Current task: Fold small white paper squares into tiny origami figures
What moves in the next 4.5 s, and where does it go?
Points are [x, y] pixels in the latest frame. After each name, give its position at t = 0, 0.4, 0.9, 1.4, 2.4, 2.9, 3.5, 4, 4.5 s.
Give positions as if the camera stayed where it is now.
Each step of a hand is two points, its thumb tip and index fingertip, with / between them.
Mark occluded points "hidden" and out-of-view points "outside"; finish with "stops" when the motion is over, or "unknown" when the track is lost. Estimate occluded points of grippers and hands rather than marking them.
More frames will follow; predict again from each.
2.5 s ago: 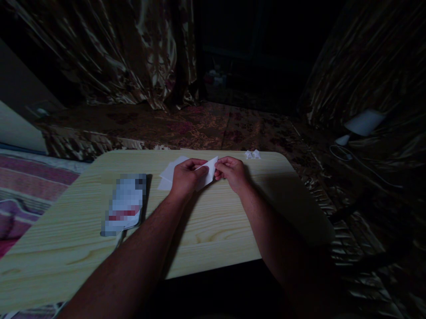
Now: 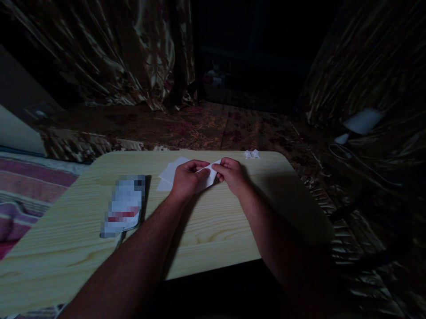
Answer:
right hand: [214, 165]/[217, 168] [216, 164]/[221, 165] [227, 157]/[227, 162] [213, 166]/[216, 171] [208, 173]/[211, 170] [210, 168]/[215, 172] [215, 164]/[219, 168] [219, 162]/[221, 165] [222, 158]/[222, 164]

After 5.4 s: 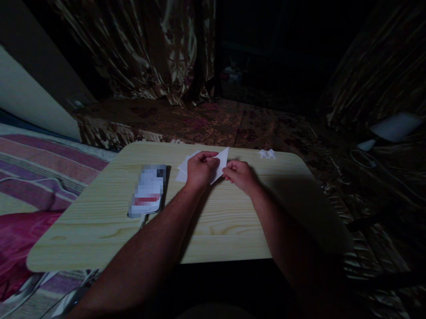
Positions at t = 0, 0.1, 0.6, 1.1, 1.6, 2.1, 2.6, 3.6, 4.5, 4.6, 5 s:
folded white paper: [220, 164] [220, 164] [223, 165] [219, 173] [219, 174] [219, 175] [218, 175] [220, 176] [224, 167] [225, 169] [224, 172]
left hand: [220, 159]/[217, 155] [220, 159]/[217, 155] [222, 161]/[220, 155] [225, 166]/[225, 162] [225, 167]/[225, 162] [220, 162]/[218, 160] [209, 153]/[210, 154] [220, 160]/[216, 163] [226, 165]/[224, 158] stops
right hand: [223, 169]/[226, 173] [223, 170]/[226, 174] [229, 164]/[229, 167] [226, 168]/[227, 172] [225, 169]/[226, 172] [226, 171]/[226, 174] [226, 171]/[226, 174] [229, 170]/[228, 172] [230, 163]/[232, 164] [229, 164]/[232, 165] [228, 165]/[232, 167]

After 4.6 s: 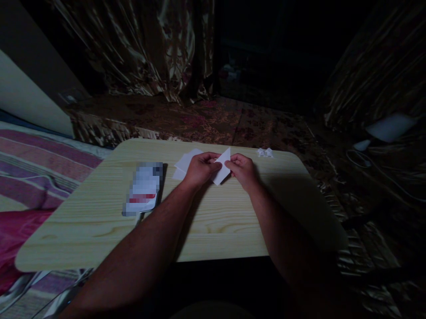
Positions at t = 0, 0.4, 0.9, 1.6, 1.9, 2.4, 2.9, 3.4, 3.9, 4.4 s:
left hand: [223, 164]/[222, 158] [223, 164]/[223, 159] [222, 164]/[222, 159] [220, 161]/[221, 159] [218, 160]/[220, 158] [217, 158]/[217, 155] [223, 161]/[222, 151] stops

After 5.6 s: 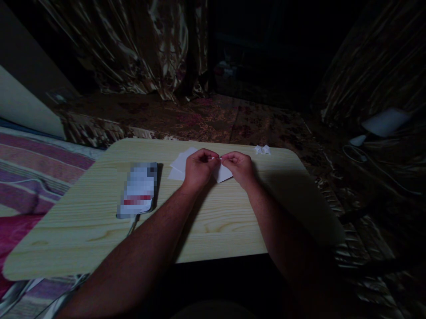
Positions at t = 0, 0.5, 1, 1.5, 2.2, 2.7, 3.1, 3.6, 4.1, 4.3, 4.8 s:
folded white paper: [223, 172] [223, 172] [222, 171] [223, 172] [226, 173] [226, 172] [216, 165] stops
left hand: [219, 160]/[218, 158] [220, 161]/[218, 156] [220, 159]/[216, 158] [218, 157]/[216, 161] [222, 160]/[215, 170] [222, 159]/[217, 170] [216, 158]/[213, 161] [221, 165]/[218, 166] [217, 162]/[216, 164] [214, 161]/[215, 163] [215, 158]/[215, 159]

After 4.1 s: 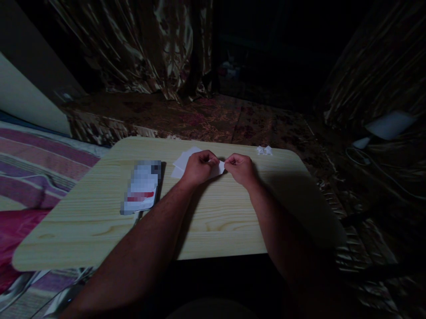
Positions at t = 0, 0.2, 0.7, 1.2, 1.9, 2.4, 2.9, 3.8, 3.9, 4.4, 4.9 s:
folded white paper: [219, 168] [219, 168] [219, 167] [227, 177] [225, 180] [236, 169] [225, 171] [217, 157] [219, 155] [223, 162] [222, 156]
left hand: [219, 161]/[219, 164] [216, 161]/[217, 162] [218, 158]/[217, 159] [223, 166]/[223, 167] [222, 167]/[221, 169] [220, 164]/[218, 167] [222, 162]/[221, 165] [205, 149]/[204, 149] [208, 151]/[205, 147] [221, 163]/[221, 158] [223, 160]/[219, 156]
right hand: [226, 165]/[225, 165] [228, 164]/[227, 165] [227, 159]/[227, 160] [226, 162]/[226, 163] [226, 164]/[225, 165] [240, 154]/[240, 155] [228, 160]/[229, 161] [227, 158]/[229, 163] [224, 161]/[226, 163] [229, 157]/[231, 160] [224, 160]/[225, 160]

